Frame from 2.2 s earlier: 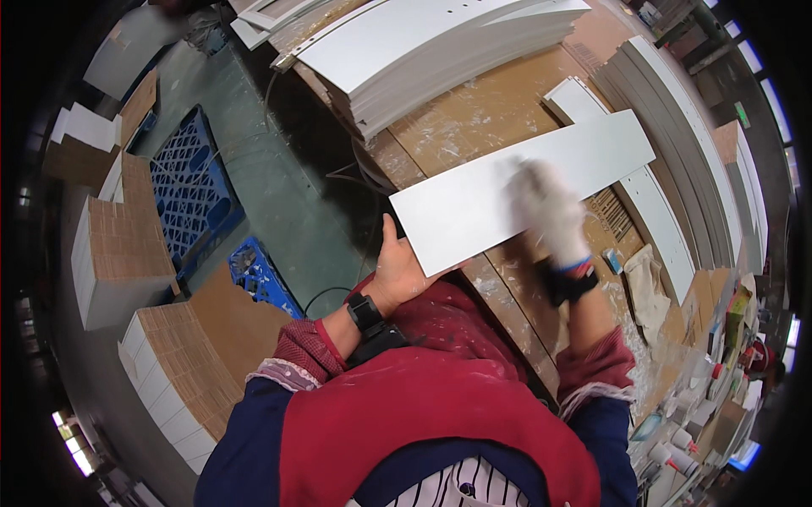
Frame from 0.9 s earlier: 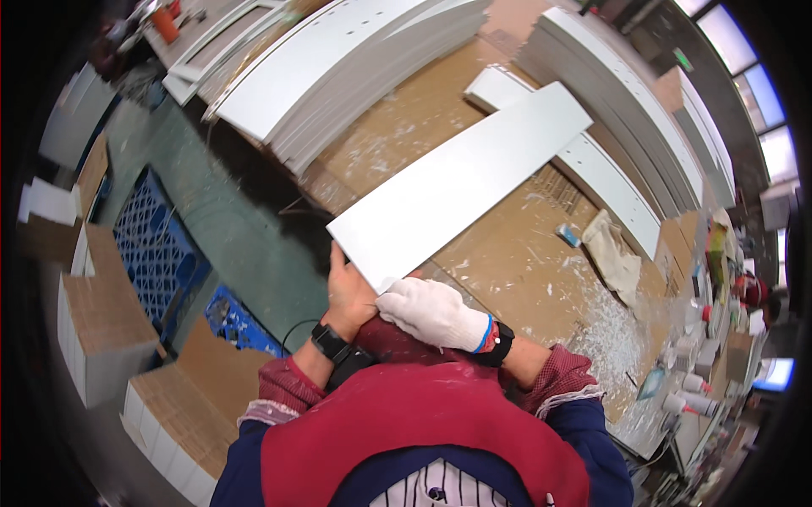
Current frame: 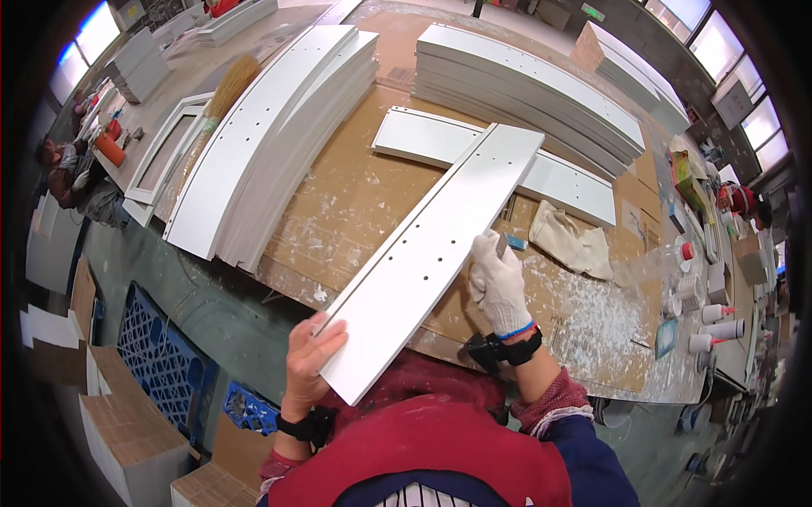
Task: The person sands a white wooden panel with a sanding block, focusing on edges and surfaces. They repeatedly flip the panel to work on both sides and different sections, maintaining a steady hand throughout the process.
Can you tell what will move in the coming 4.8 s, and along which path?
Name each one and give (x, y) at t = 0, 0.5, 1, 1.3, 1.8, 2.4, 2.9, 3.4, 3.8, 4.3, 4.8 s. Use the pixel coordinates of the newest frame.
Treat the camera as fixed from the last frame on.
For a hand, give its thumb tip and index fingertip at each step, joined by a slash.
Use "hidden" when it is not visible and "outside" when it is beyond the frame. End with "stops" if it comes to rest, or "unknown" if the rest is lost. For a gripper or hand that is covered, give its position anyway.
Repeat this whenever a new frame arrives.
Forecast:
white wooden panel: (434, 247) (409, 237) (415, 244) (412, 248) (414, 245) (412, 253) (419, 245) (415, 248) (421, 248) (417, 243) (410, 246)
metal scraper blade: (500, 245) (442, 262) (481, 233) (433, 213) (337, 293) hidden hidden hidden hidden (525, 145) (402, 258)
left hand: (340, 350)/(338, 327) (284, 335)/(311, 319) (317, 336)/(329, 323) (318, 341)/(328, 326) (324, 343)/(329, 323) (327, 351)/(329, 328) (315, 359)/(316, 336) (307, 363)/(305, 340) (312, 362)/(310, 340) (315, 360)/(312, 336) (287, 329)/(315, 307)
right hand: (479, 238)/(473, 234) (450, 258)/(444, 258) (487, 232)/(489, 226) (434, 228)/(439, 207) (357, 297)/(351, 287) (439, 193)/(438, 184) (501, 153)/(498, 148) (501, 143)/(503, 139) (508, 125)/(507, 123) (527, 132)/(532, 131) (418, 269)/(415, 262)

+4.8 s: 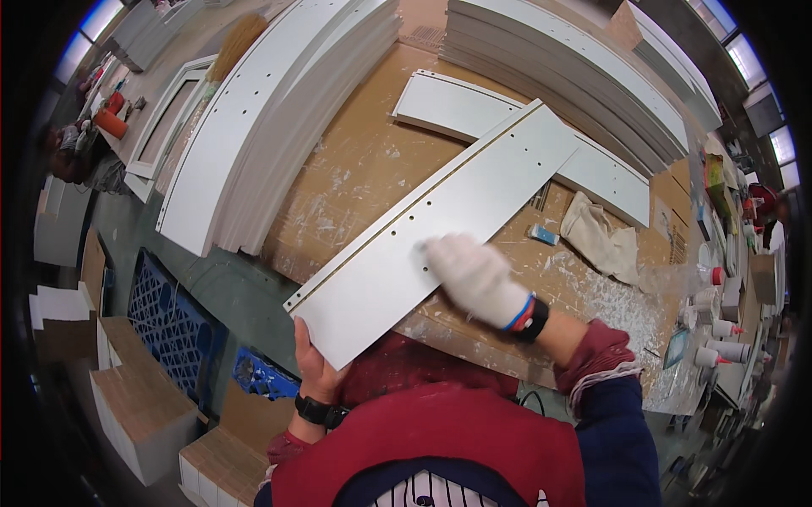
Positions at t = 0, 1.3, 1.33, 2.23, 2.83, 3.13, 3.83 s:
white wooden panel: (431, 228) (245, 98) (241, 95) (248, 92) stops
white wooden panel: (488, 114) (488, 114) (488, 114) (488, 114) (488, 114) (488, 114) (516, 162)
metal scraper blade: (422, 248) (447, 318) (447, 317) (446, 308) (507, 270) (558, 244) (633, 201)
left hand: (294, 317)/(324, 293) (175, 245)/(186, 204) (173, 242)/(185, 202) (129, 231)/(155, 230) (236, 284)/(244, 286) (370, 190)/(370, 178) (370, 152)/(367, 154)
right hand: (440, 262)/(437, 254) (458, 329)/(454, 313) (458, 329)/(454, 313) (457, 320)/(456, 307) (514, 281)/(517, 272) (595, 220)/(599, 214) (632, 204)/(636, 207)

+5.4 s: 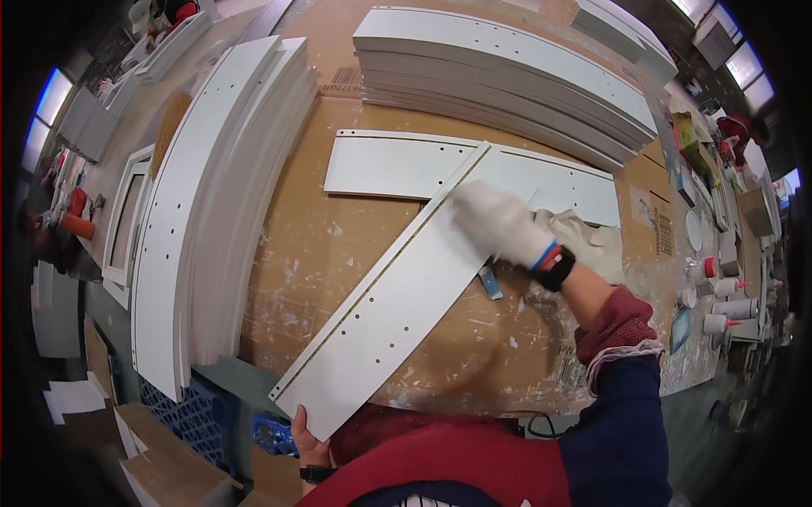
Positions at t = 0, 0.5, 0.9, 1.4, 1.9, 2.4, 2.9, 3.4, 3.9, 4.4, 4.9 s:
white wooden panel: (400, 292) (405, 289) (408, 291) (416, 273) (401, 304) (392, 309) (388, 309) (397, 304) (402, 292) (395, 295) (394, 298)
metal scraper blade: hidden hidden hidden hidden (441, 220) (419, 257) (346, 265) (344, 323) (442, 346) (443, 350) (509, 340)
left hand: (297, 405)/(307, 387) (296, 410)/(305, 390) (300, 411)/(307, 392) (309, 382)/(327, 364) (305, 361)/(329, 337) (309, 357)/(330, 334) (315, 353)/(333, 333) (310, 354)/(330, 330) (299, 379)/(321, 356) (277, 412)/(293, 396) (271, 416)/(286, 401)
right hand: (468, 217)/(466, 207) (506, 140)/(507, 136) (501, 136)/(506, 136) (357, 331)/(348, 326) (442, 231)/(444, 221) (417, 280)/(421, 262) (341, 285)/(337, 262) (346, 342)/(349, 324) (440, 352)/(443, 349) (439, 351)/(447, 355) (519, 301)/(525, 291)

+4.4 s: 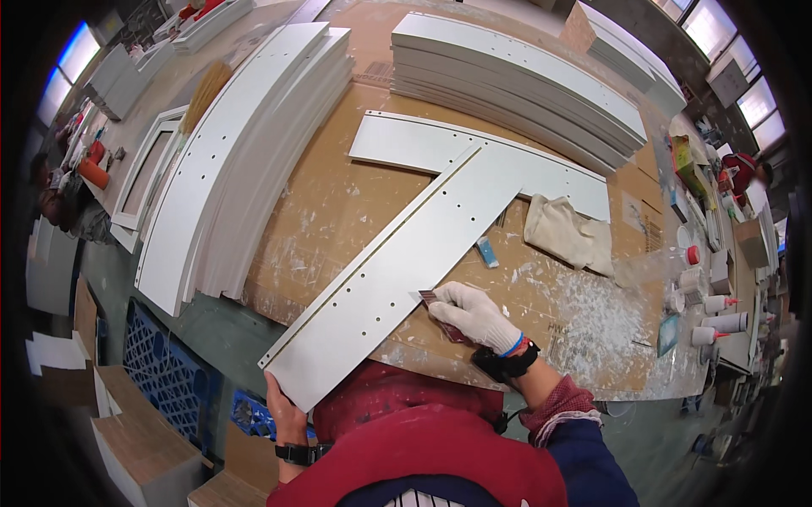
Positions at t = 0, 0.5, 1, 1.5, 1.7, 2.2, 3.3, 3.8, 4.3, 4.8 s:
white wooden panel: (396, 266) (393, 273) (386, 273) (387, 280) (387, 285) (387, 289) (388, 282) (390, 276) (393, 271) (409, 280)
metal scraper blade: (438, 311) (499, 306) stops
small blue filler stick: (487, 252) (487, 252) (506, 239) (506, 144) (482, 130) (478, 126) (549, 181) (527, 181) (500, 212) (374, 399)
left hand: (265, 370)/(283, 356) (258, 374)/(275, 362) (252, 375)/(271, 364) (252, 376)/(270, 364) (253, 379)/(270, 368) (253, 380)/(269, 368) (255, 375)/(272, 364) (256, 375)/(274, 362) (282, 364)/(302, 350) (317, 334)/(345, 317)
right hand: (435, 308)/(441, 315) (511, 268)/(516, 264) (500, 248)/(507, 239) (499, 148)/(504, 139) (478, 136)/(481, 126) (475, 130)/(477, 121) (542, 179)/(545, 173) (525, 182)/(529, 171) (503, 215)/(505, 201) (389, 401)/(377, 384)

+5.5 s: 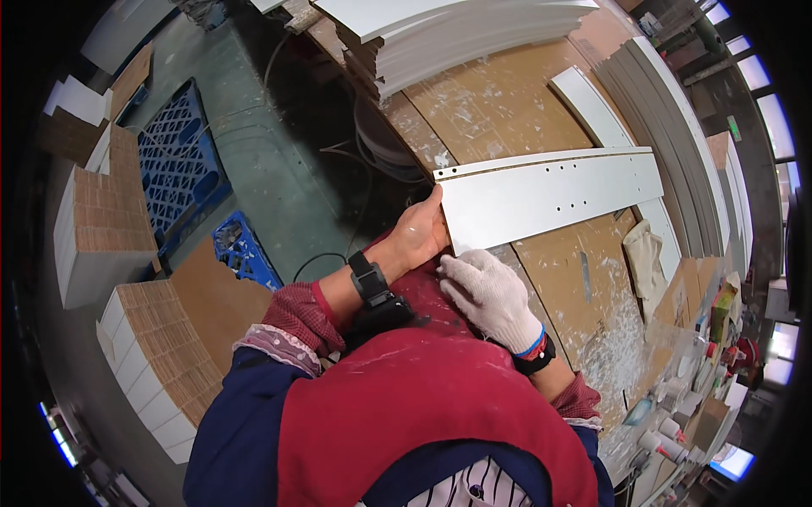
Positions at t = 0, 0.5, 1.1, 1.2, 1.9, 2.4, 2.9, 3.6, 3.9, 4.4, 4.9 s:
white wooden panel: (552, 194) (554, 193) (553, 194) (552, 193) (553, 191) (562, 190) (553, 187) (564, 191) (543, 156) (524, 167) (519, 168)
small blue filler stick: (447, 266) (480, 257) (529, 265) (529, 265) (475, 173) (509, 160) (544, 245) (517, 222) (577, 211) (612, 272) (612, 276)
left hand: (440, 183)/(471, 189) (446, 188)/(472, 193) (445, 237)/(470, 206) (446, 236)/(468, 208) (456, 229)/(466, 211) (448, 229)/(460, 211) (432, 228)/(418, 163) (441, 210)/(462, 194) (425, 202)/(427, 178) (400, 220)/(408, 201) (387, 224)/(393, 209)
right hand: (450, 285)/(448, 264) (486, 270)/(489, 249) (538, 270)/(537, 252) (537, 270)/(537, 253) (478, 177)/(478, 161) (508, 160)/(513, 152) (557, 248)/(554, 236) (528, 231)/(527, 213) (584, 219)/(589, 196) (619, 278)/(622, 271) (603, 277)/(612, 272)

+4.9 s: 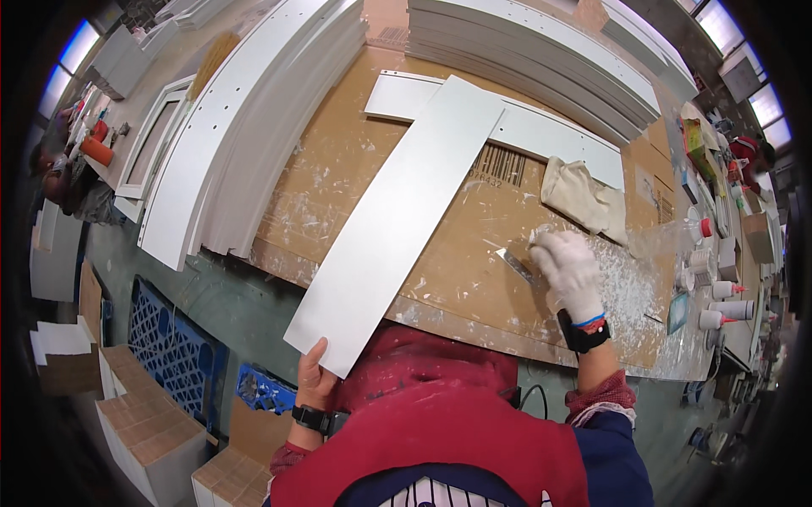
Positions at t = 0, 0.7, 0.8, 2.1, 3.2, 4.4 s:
white wooden panel: (400, 209) (400, 228) (399, 230) (394, 232) hidden (383, 238)
metal scraper blade: (515, 265) (487, 274) (479, 273) (363, 327) (361, 358) (346, 327)
left hand: (324, 341)/(325, 320) (348, 339)/(347, 313) (348, 338)/(348, 312) (319, 311)/(351, 288) unknown
right hand: (537, 255)/(544, 243) (499, 277)/(508, 274) (491, 275)/(499, 271) (391, 305)/(373, 304) (384, 341)/(365, 341) (378, 322)/(355, 318)

